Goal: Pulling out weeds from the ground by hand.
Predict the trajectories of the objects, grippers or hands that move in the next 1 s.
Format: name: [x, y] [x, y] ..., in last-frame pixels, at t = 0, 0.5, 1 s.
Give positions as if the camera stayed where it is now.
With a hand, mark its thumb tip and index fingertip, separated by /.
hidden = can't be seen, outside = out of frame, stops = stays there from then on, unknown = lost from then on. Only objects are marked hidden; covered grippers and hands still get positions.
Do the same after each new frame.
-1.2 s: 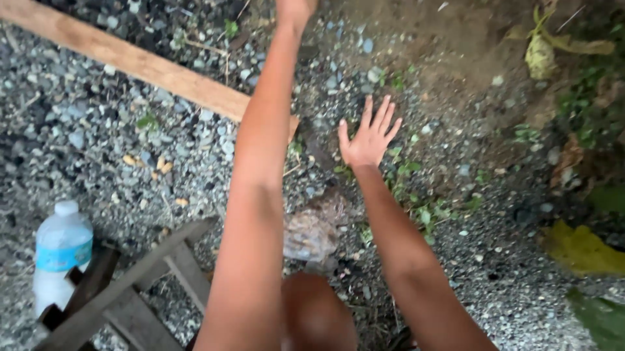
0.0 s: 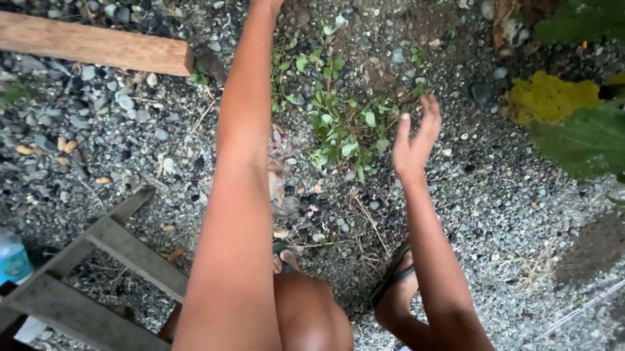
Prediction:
bunch of green leafy weeds: [350, 129] [343, 116] [336, 105]
right hand: [405, 115]/[422, 98] [415, 117]/[424, 104] [334, 139]/[361, 96]

